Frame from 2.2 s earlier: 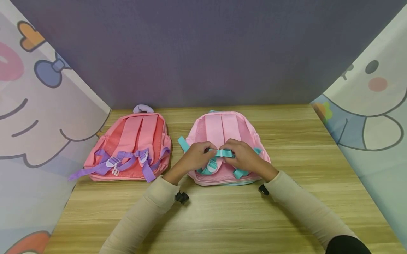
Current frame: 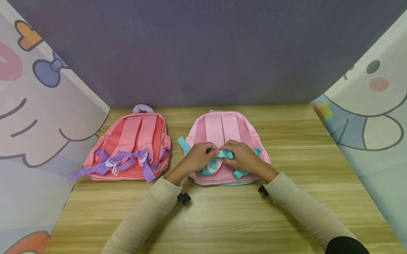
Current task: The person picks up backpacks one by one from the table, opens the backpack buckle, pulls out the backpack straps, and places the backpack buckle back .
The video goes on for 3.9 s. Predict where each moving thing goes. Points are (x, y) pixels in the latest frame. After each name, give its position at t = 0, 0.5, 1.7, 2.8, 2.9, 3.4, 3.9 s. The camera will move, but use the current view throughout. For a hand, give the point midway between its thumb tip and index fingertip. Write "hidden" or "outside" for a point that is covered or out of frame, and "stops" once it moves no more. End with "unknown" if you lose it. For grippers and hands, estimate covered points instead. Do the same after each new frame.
teal chest strap with buckle of the light pink backpack: (226, 154) (227, 155) (227, 153) (221, 146) stops
left hand: (219, 154) (222, 154) (221, 153) (217, 148) stops
right hand: (221, 157) (222, 157) (222, 156) (218, 151) stops

